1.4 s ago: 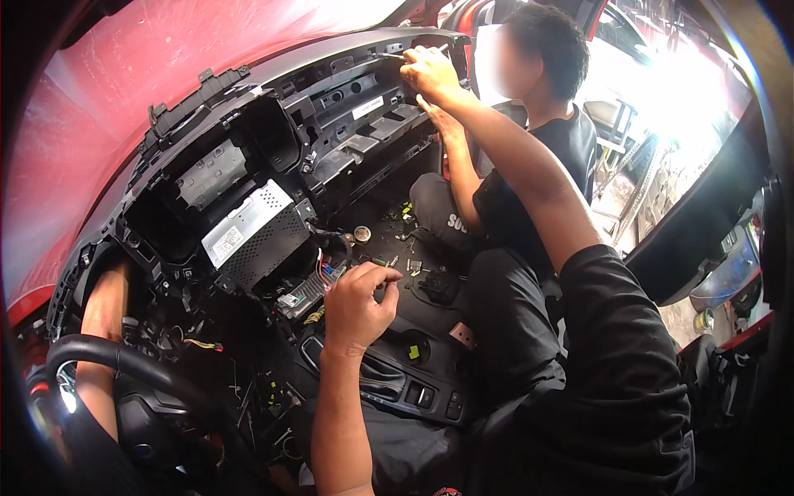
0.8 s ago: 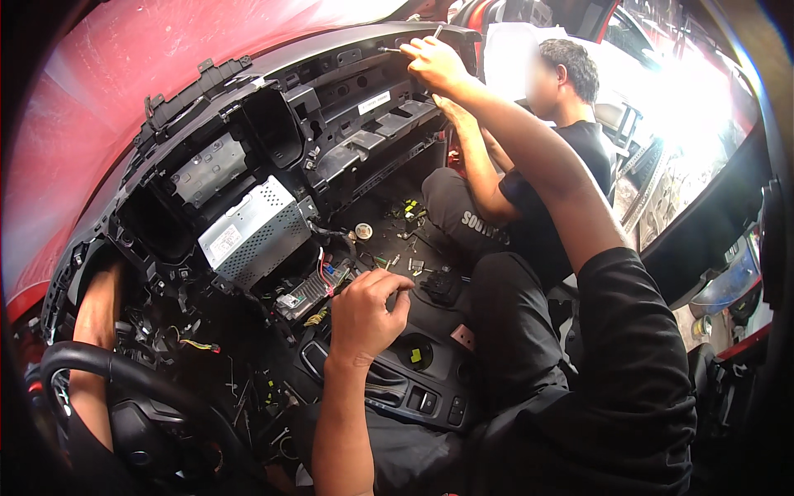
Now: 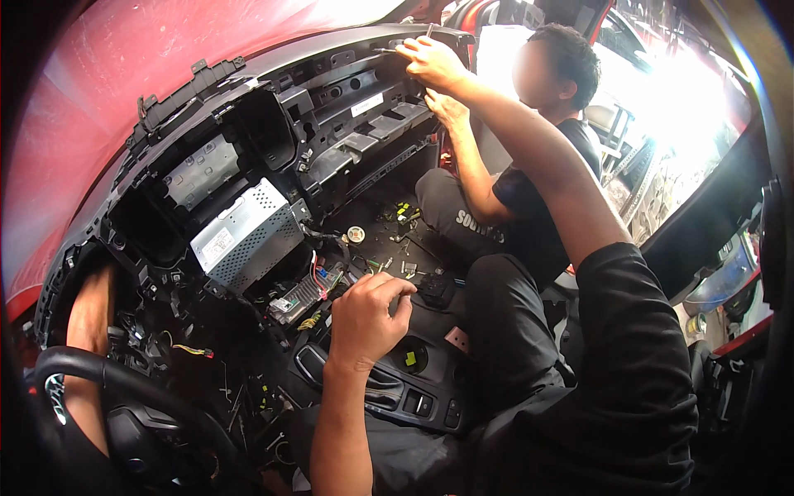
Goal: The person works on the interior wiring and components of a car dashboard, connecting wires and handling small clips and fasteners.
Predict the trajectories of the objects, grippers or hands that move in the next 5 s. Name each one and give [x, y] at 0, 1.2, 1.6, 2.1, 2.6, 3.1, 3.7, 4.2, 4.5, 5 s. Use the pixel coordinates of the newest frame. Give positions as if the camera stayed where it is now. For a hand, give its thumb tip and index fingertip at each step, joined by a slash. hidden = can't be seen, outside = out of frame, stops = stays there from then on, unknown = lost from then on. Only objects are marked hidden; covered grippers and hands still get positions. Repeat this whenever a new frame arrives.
metal T-handle socket wrench: [399, 52] [399, 52] [392, 57] [400, 61] [396, 59] [419, 52] [403, 59] [403, 55] [379, 60] [395, 71]
left hand: [406, 296]/[410, 291] [412, 308]/[414, 303] [406, 311]/[401, 303] [408, 319]/[401, 311] [418, 323]/[407, 306] [410, 326]/[399, 307] [407, 326]/[393, 308] [410, 327]/[395, 307] [405, 328]/[391, 309] [416, 335]/[403, 313]
right hand: [416, 74]/[418, 70] [402, 51]/[392, 47] [423, 47]/[409, 45] [422, 48]/[405, 55] [449, 42]/[421, 51] [431, 50]/[419, 50] [413, 73]/[406, 64] [412, 72]/[405, 63] [398, 56]/[394, 55] [393, 86]/[389, 74]

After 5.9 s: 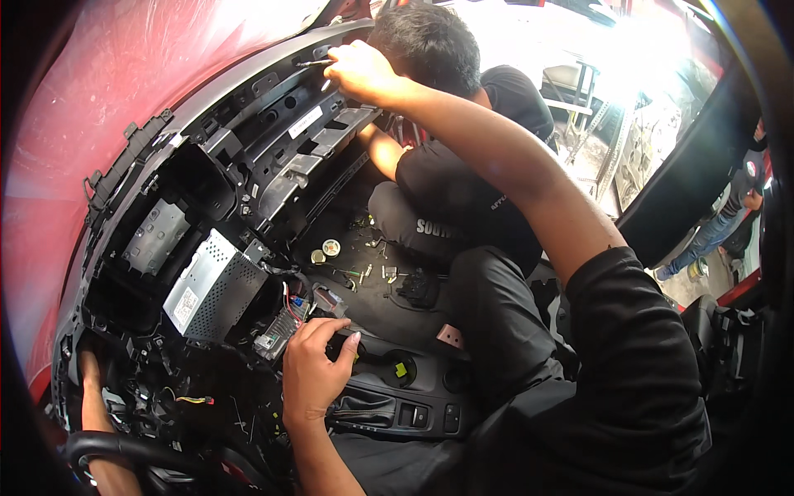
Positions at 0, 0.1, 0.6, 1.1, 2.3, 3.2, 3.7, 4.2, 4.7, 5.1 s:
left hand: [357, 337]/[347, 324] [356, 336]/[346, 324] [355, 339]/[344, 326] [361, 333]/[351, 321] [362, 336]/[350, 324] [365, 338]/[356, 327] [359, 334]/[349, 321] [177, 227]/[162, 201] [149, 192]/[136, 181] [150, 192]/[138, 182]
right hand: [340, 84]/[332, 79] [340, 80]/[333, 75] [342, 81]/[338, 80] [332, 68]/[328, 67] [341, 80]/[345, 74] [324, 56]/[321, 63] [346, 79]/[351, 75] [348, 79]/[352, 73] [320, 60]/[309, 59] [334, 81]/[330, 76]

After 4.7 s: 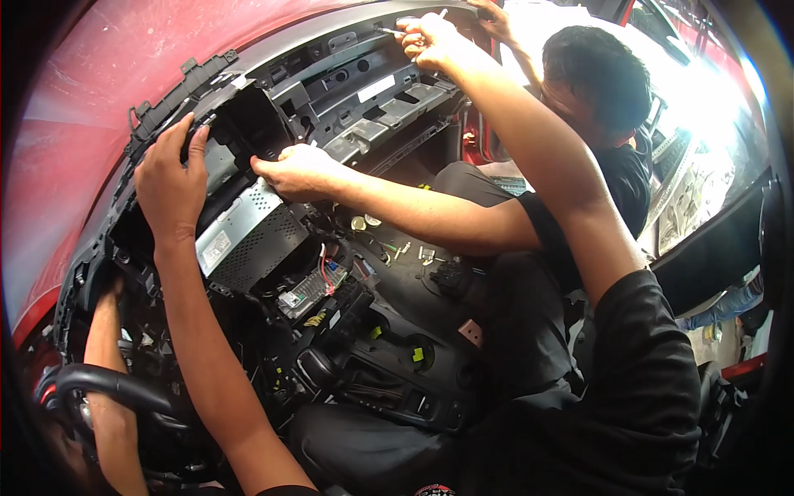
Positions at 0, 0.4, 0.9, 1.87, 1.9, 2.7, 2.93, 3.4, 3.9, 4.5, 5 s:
metal T-handle socket wrench: [404, 33] [406, 35] [398, 30] [436, 71] [441, 107] [451, 337] [445, 341] [446, 369] [447, 365] [432, 363] [421, 358]
left hand: [198, 130]/[186, 117] [199, 130]/[187, 118] [201, 130]/[188, 117] [203, 137]/[187, 120] [204, 138]/[187, 120] [187, 150]/[172, 131] [176, 155]/[170, 140] [183, 153]/[184, 131] [176, 163]/[186, 123] [220, 189]/[230, 167] [207, 216]/[189, 205]
right hand: [401, 27]/[390, 24] [414, 51]/[410, 45] [413, 51]/[418, 46] [458, 87]/[453, 83] [470, 127]/[469, 128] [466, 338]/[454, 348] [458, 341]/[448, 351] [461, 373]/[448, 373] [454, 370]/[448, 369] [440, 371]/[430, 368] [430, 366]/[419, 362]

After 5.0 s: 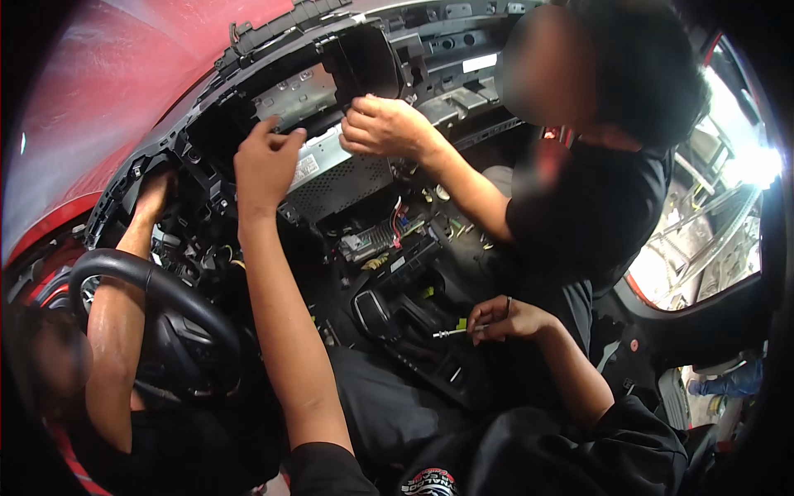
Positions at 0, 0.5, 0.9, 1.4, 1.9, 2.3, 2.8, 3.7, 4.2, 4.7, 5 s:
metal T-handle socket wrench: [473, 329] [478, 322] [466, 335] [452, 336] [450, 342] [452, 334] [455, 337] [500, 354] [499, 330] [476, 368] [481, 369]
left hand: [300, 135]/[279, 122] [265, 172]/[223, 174] [267, 176]/[226, 163] [245, 170]/[225, 160] [253, 157]/[218, 160] [257, 159]/[214, 160] [256, 165]/[218, 159] [284, 153]/[237, 151] [273, 159]/[239, 151] [264, 157]/[237, 167] [251, 164]/[231, 167]
right hand: [480, 338]/[470, 333] [484, 333]/[473, 326] [472, 345]/[461, 339] [470, 346]/[454, 340] [463, 351]/[449, 346] [464, 344]/[452, 340] [465, 346]/[452, 342] [527, 351]/[493, 358] [531, 324]/[490, 332] [499, 371]/[467, 369] [502, 379]/[468, 375]

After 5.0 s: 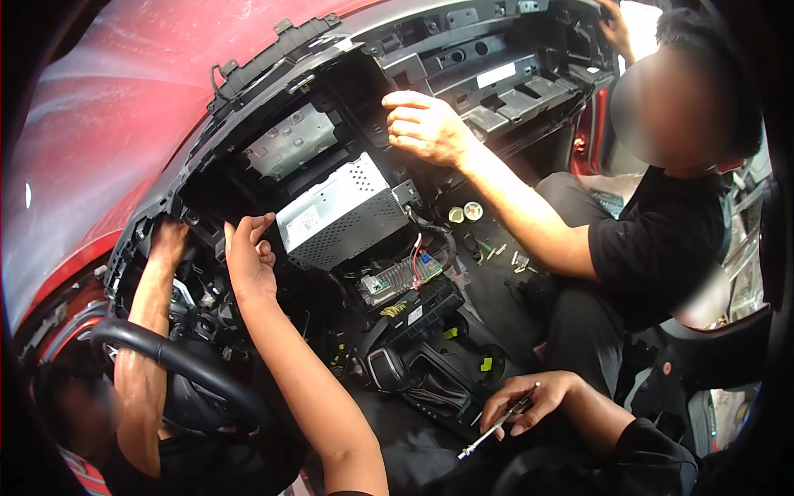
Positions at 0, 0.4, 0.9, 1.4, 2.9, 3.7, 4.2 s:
metal T-handle socket wrench: [496, 425] [520, 427] [540, 398] [530, 397] [502, 389] [508, 389] [512, 383]
left hand: [252, 218]/[237, 217] [246, 231]/[222, 226] [235, 230]/[228, 230] [237, 217]/[237, 212] [253, 196]/[241, 206] [239, 173]/[248, 179] [222, 184]/[232, 186]
right hand: [517, 436]/[483, 430] [540, 436]/[508, 434] [551, 414]/[526, 412] [545, 404]/[526, 401] [522, 394]/[503, 392] [520, 394]/[508, 392] [524, 388]/[508, 386]

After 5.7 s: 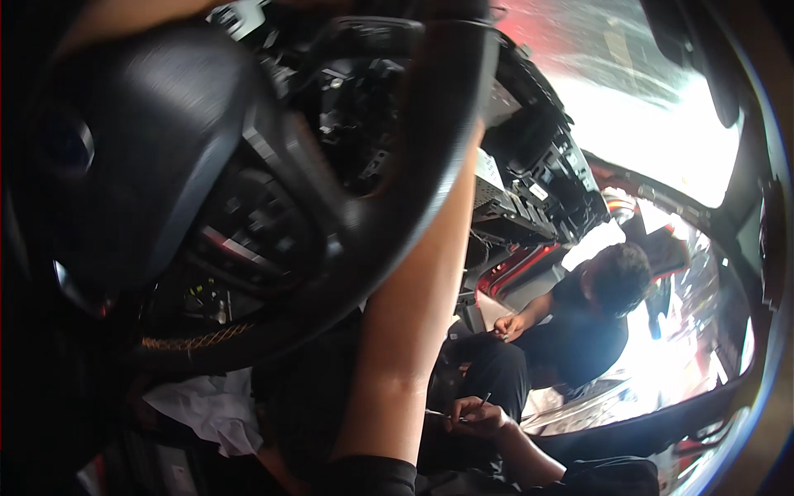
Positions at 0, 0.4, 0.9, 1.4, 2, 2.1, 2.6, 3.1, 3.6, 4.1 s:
metal T-handle socket wrench: [455, 418] [441, 418] [434, 422] [430, 426] [426, 432] [429, 431] [428, 427] [424, 429] [425, 430] [416, 432]
left hand: [432, 51]/[440, 54] [416, 46]/[423, 50] [451, 70]/[438, 69] [441, 78]/[414, 76] [455, 103]/[409, 57] [458, 93]/[417, 47] [338, 17]/[365, 16] [461, 97]/[413, 61] [473, 116]/[421, 86] [475, 111]/[465, 85]
right hand: [471, 421]/[455, 424] [459, 424]/[440, 426] [445, 433]/[432, 432] [441, 437]/[428, 438] [440, 443]/[428, 445] [444, 442]/[433, 444] [441, 439]/[429, 439] [438, 440]/[426, 442] [440, 441]/[424, 443] [429, 444]/[416, 443]

